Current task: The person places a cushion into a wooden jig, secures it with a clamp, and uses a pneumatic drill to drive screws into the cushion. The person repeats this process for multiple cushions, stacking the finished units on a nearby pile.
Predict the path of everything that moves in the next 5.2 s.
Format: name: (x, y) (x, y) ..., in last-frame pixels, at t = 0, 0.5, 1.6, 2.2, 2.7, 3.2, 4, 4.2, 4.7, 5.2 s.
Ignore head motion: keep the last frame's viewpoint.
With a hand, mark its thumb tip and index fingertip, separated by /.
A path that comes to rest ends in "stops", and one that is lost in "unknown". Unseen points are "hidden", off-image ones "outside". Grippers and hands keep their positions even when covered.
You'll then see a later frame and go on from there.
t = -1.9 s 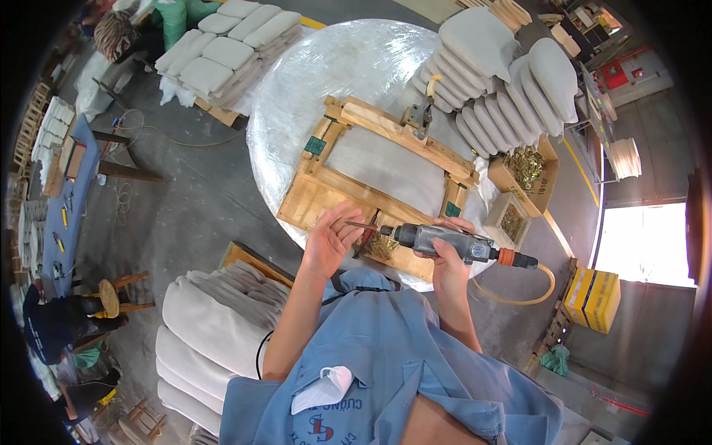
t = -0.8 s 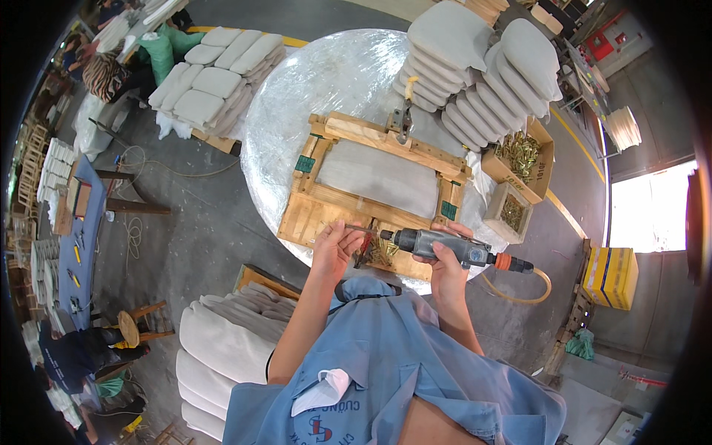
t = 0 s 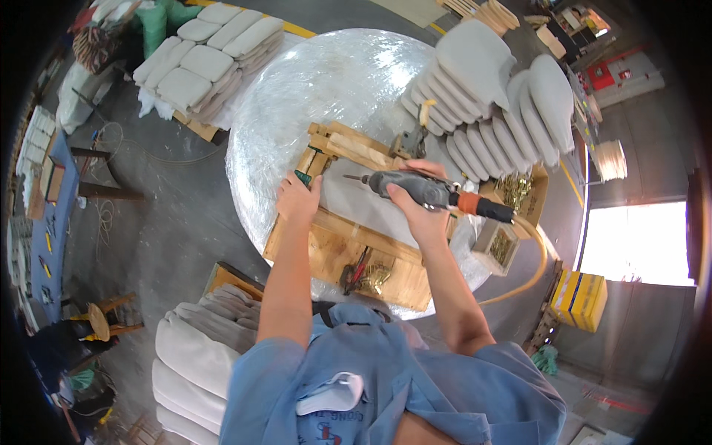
pneumatic drill with orange collar: (428, 191) (370, 147) (368, 147) (366, 151) (369, 131) (354, 125) (464, 282) (455, 264) (459, 244) (460, 248)
right hand: (391, 190)/(410, 168) (345, 153)/(355, 132) (346, 154)/(357, 132) (344, 158)/(354, 135) (343, 144)/(352, 124) (334, 146)/(341, 127) (473, 289)/(464, 275) (467, 271)/(455, 255) (468, 238)/(457, 229) (413, 98)/(419, 107)

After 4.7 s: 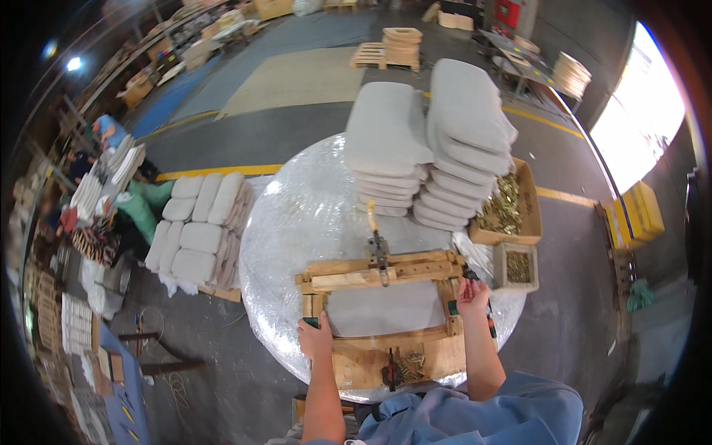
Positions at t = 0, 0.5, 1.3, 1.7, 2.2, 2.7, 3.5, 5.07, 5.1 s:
long wooden clamping bar: (380, 273) (380, 273) (380, 273) (380, 273) (380, 273) (380, 273) (343, 318) (280, 297) (279, 297)
left hand: (324, 314)/(303, 323) (326, 313)/(306, 323) (325, 314)/(305, 324) (325, 314)/(306, 323) (331, 318)/(307, 319) (306, 289)/(293, 282) (303, 347)/(304, 342) (287, 308)/(269, 288) (287, 306)/(268, 288)
right hand: (481, 278)/(468, 276) (354, 204)/(368, 202) (367, 187)/(365, 205) (374, 195)/(372, 212) (397, 264)/(398, 261) (401, 364)/(399, 365) (407, 394)/(399, 407) (397, 323)/(398, 323) (397, 322)/(399, 325)

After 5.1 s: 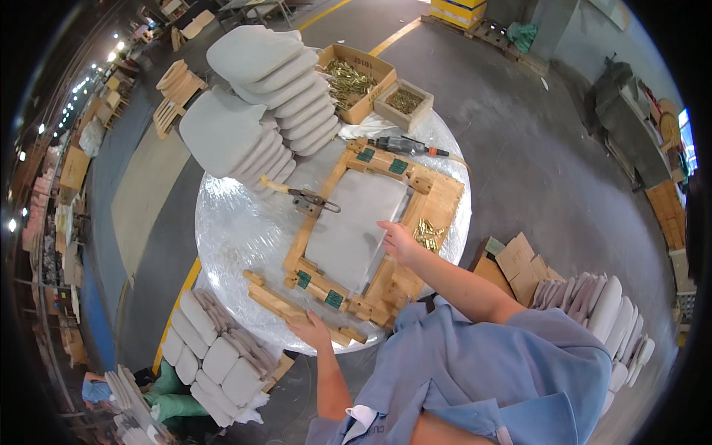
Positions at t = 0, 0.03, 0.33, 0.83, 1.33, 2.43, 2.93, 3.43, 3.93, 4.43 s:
grey seat cushion: (356, 229) (354, 231) (360, 227) (363, 226) (362, 223) (302, 286) (233, 227) (201, 127) (219, 126) (204, 135)
left hand: (312, 311)/(286, 316) (310, 310)/(286, 316) (317, 306)/(290, 312) (321, 307)/(295, 313) (316, 311)/(291, 310) (283, 350)/(293, 318) (233, 295)/(233, 268) (179, 162)/(189, 152) (192, 149)/(187, 160) (254, 232)/(250, 232)
right hand: (377, 221)/(381, 222) (377, 220)/(383, 223) (375, 212)/(387, 218) (375, 210)/(381, 213) (372, 214)/(381, 210) (360, 286)/(341, 287) (382, 234)/(379, 218) (382, 239)/(378, 226) stops

